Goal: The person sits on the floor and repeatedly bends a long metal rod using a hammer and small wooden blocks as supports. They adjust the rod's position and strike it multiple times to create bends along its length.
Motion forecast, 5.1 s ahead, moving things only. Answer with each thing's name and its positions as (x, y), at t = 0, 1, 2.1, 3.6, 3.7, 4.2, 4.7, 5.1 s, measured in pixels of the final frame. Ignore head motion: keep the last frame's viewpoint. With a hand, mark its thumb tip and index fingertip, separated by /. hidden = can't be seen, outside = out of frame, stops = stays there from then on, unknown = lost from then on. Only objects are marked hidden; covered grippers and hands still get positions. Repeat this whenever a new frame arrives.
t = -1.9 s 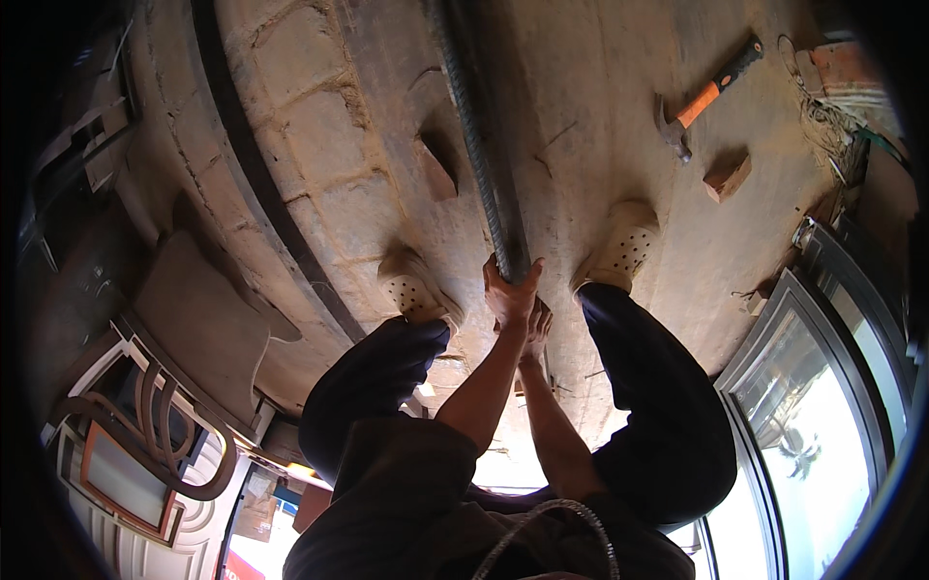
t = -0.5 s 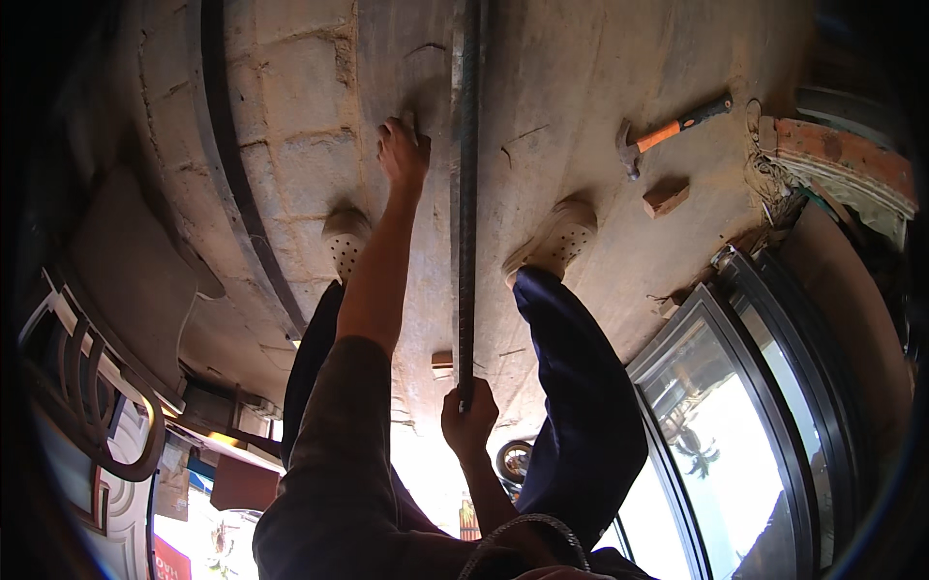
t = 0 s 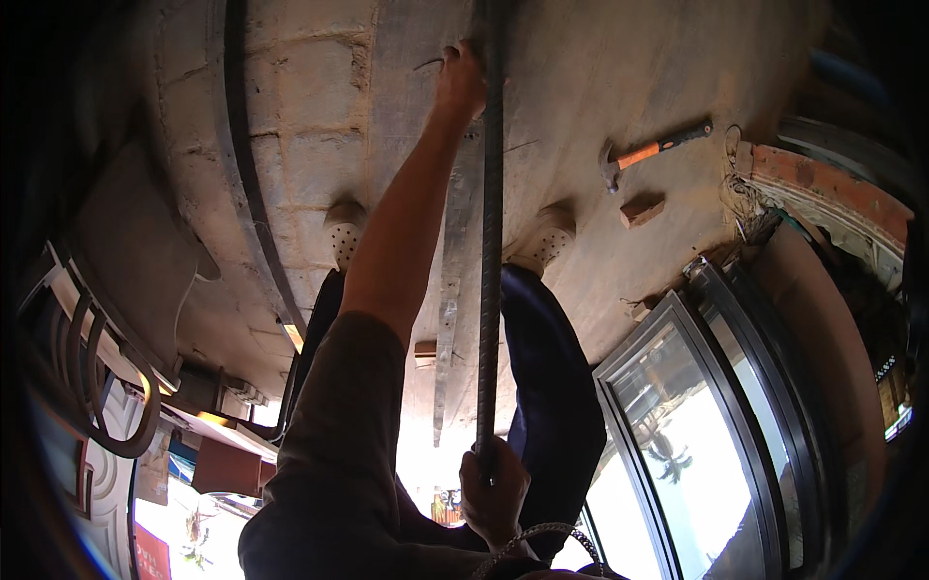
long ribbed steel crowbar: (492, 203) (480, 221) (469, 215) (464, 193) (463, 193) (464, 180) (457, 168) (459, 164)
small wooden block: (470, 52) hidden hidden (516, 24) stops
left hand: (499, 73)/(458, 42) (488, 42)/(462, 17) (497, 40)/(482, 30) (477, 284)/(470, 289) (476, 283)/(468, 288) (472, 276)/(466, 284) (469, 271)/(462, 275) (466, 272)/(460, 274)
right hand: (466, 453)/(477, 446) (459, 463)/(470, 460) (442, 458)/(455, 445) (438, 348)/(459, 332) (431, 348)/(461, 327) (434, 332)/(451, 326) (434, 326)/(454, 316) (439, 321)/(454, 313)

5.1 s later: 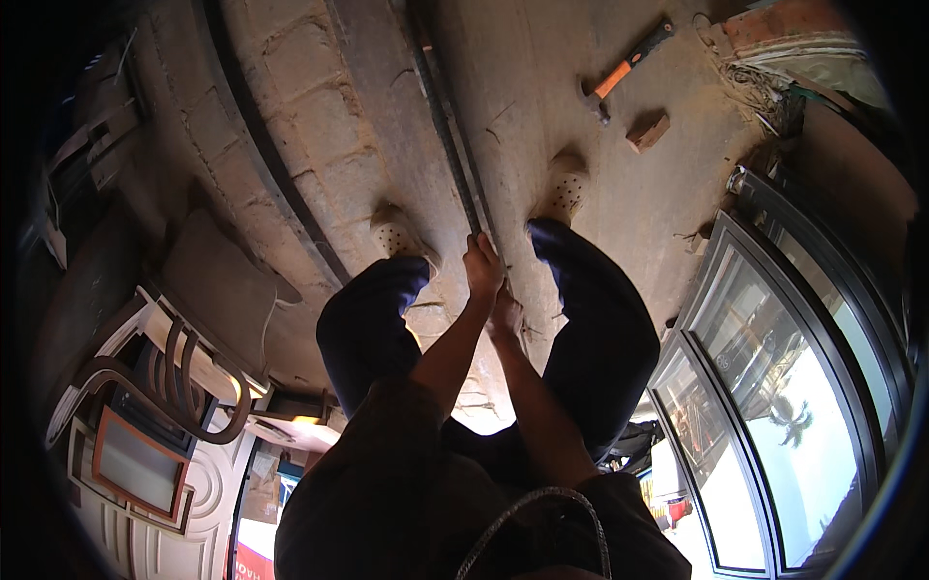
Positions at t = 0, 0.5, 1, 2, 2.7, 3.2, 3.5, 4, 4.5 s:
long ribbed steel crowbar: (451, 154) (451, 164) (433, 138) (490, 207) (535, 267) (502, 316) (541, 243) (434, 34) (462, 3)
left hand: (482, 239)/(483, 245) (484, 223)/(487, 228) (476, 221)/(479, 224) (480, 299)/(476, 303) (507, 379)/(503, 376) (516, 386)/(523, 398) (583, 321)/(593, 334) (575, 102)/(547, 108) (623, 46)/(591, 63)
right hand: (481, 294)/(496, 285) (489, 283)/(499, 275) (481, 265)/(490, 250) (445, 371)/(455, 365) (471, 443)/(475, 427) (500, 458)/(506, 445) (579, 410)/(591, 401) (605, 208)/(662, 225) (703, 94)/(752, 131)

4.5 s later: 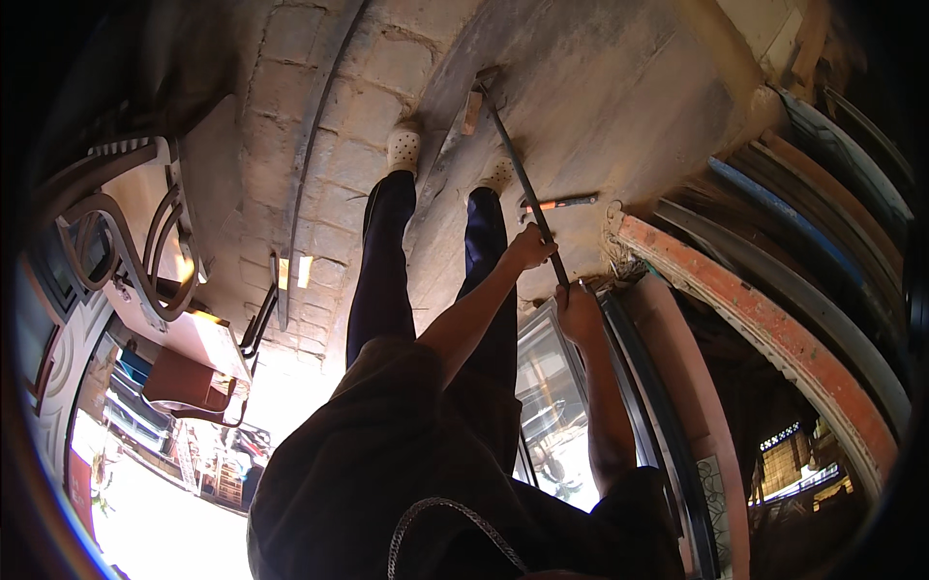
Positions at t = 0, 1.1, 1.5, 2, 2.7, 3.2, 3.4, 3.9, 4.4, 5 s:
long ribbed steel crowbar: (525, 186) (524, 151) (530, 142) (544, 150) (516, 151) (559, 145) (543, 146) (556, 153) (567, 119) (573, 144)
left hand: (557, 244)/(543, 234) (561, 197)/(539, 181) (561, 181)/(543, 165) (567, 179)/(542, 164) (540, 191)/(526, 174) (572, 162)/(545, 149) (563, 178)/(545, 161) (565, 171)/(542, 155) (571, 142)/(560, 127) (570, 154)/(564, 144)
right hand: (561, 286)/(569, 296) (603, 274)/(612, 278) (601, 239)/(610, 245) (622, 257)/(645, 279) (568, 253)/(576, 265) (647, 246)/(672, 264) (613, 252)/(631, 263) (621, 245)/(644, 265) (679, 211)/(711, 230) (652, 225)/(671, 243)

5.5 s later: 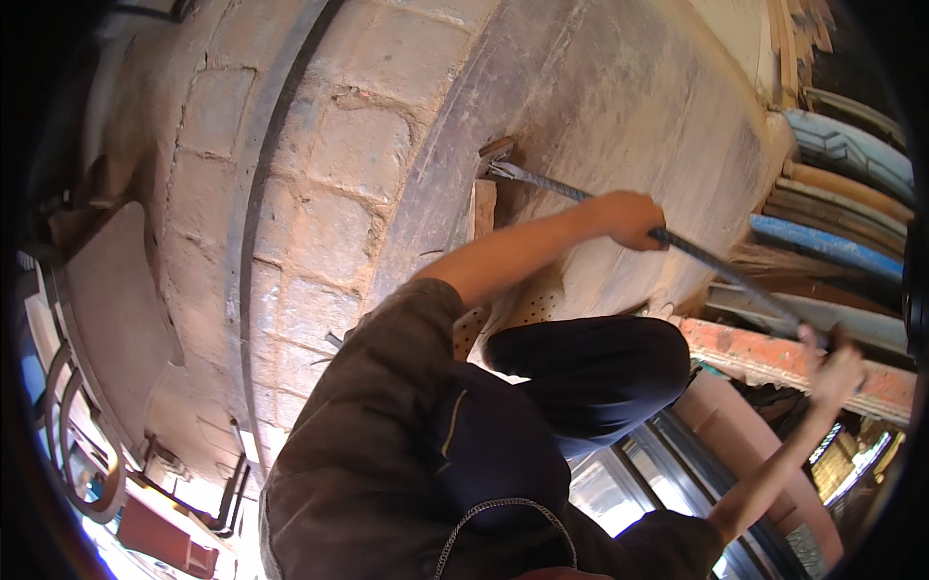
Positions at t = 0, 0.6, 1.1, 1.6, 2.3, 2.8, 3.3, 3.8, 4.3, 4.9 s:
long ribbed steel crowbar: (660, 235) (643, 267) (650, 243) (665, 239) (661, 246) (667, 217) (609, 281) (635, 274) (653, 272) (653, 260)
left hand: (659, 253)/(644, 238) (633, 273)/(628, 265) (646, 258)/(638, 247) (658, 249)/(646, 240) (651, 253)/(642, 245) (670, 232)/(652, 226) (613, 305)/(609, 296) (628, 287)/(623, 275) (646, 276)/(633, 266) (645, 266)/(638, 255)
right hand: (804, 331)/(828, 342) (766, 380)/(792, 397) (827, 364)/(859, 377) (836, 340)/(866, 347) (800, 346)/(832, 357) unknown

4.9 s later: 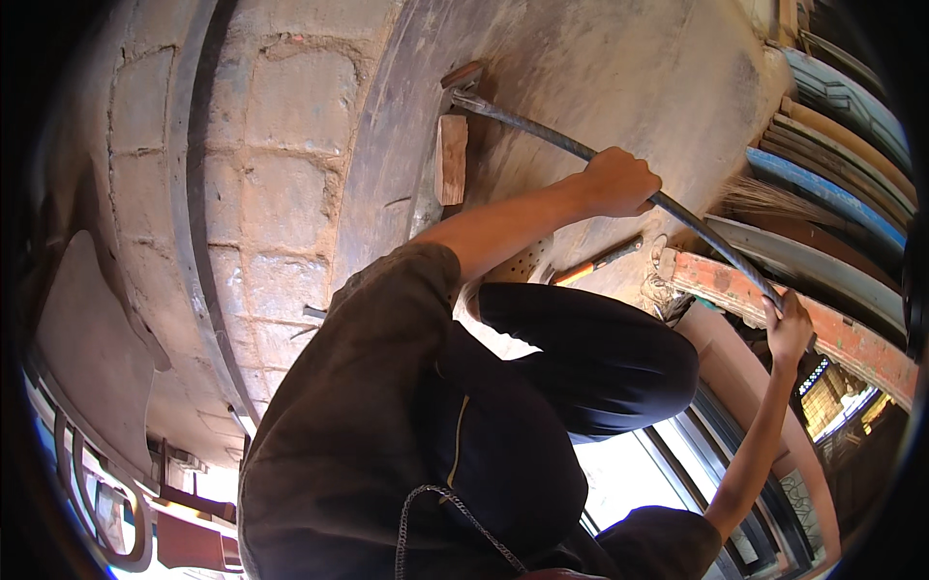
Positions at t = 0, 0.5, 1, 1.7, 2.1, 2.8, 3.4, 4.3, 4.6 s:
long ribbed steel crowbar: (653, 196) (674, 169) (684, 162) (617, 173) (611, 179) (647, 230) (641, 245) (651, 270) (651, 257)
left hand: (645, 204)/(637, 191) (668, 182)/(660, 169) (679, 180)/(664, 166) (656, 199)/(629, 182) (654, 210)/(624, 189) (663, 239)/(634, 222) (647, 257)/(632, 243) (644, 283)/(631, 262) (644, 275)/(630, 252)
right hand: (767, 298)/(787, 301) (864, 315)/(889, 313) unknown

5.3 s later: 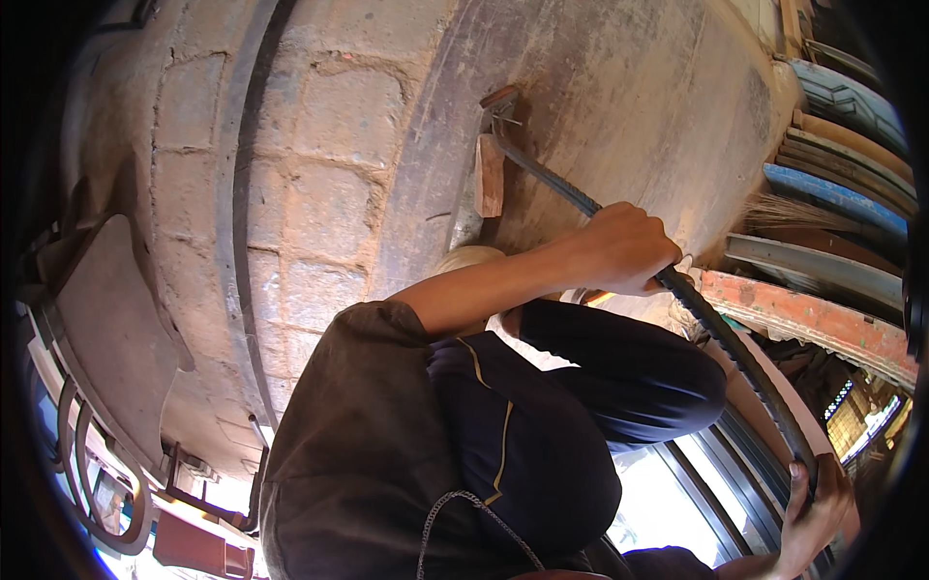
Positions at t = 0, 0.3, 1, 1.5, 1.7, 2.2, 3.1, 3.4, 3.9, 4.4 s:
long ribbed steel crowbar: (666, 275) (660, 272) (633, 292) (582, 325) (604, 314) (569, 324) (487, 302) (512, 315) (569, 335) (492, 324)
small wooden block: (489, 175) (489, 175) (489, 175) (489, 175) (489, 175) (489, 175) (396, 160) (402, 148) stops
left hand: (663, 286)/(647, 265) (654, 284)/(640, 264) (637, 305)/(613, 280) (600, 329)/(574, 307) (618, 312)/(589, 294) (577, 316)/(570, 287) (401, 167)/(375, 123) (516, 273)/(538, 226) (551, 350)/(557, 308) (493, 350)/(503, 315)
right hand: (804, 460)/(817, 469) (797, 459)/(812, 470) (745, 526)/(751, 482) (651, 517)/(655, 491) (695, 523)/(697, 498) (633, 517)/(632, 497) (518, 498)/(527, 478) (563, 502)/(568, 492) (609, 508)/(620, 475) (510, 475)/(530, 449)

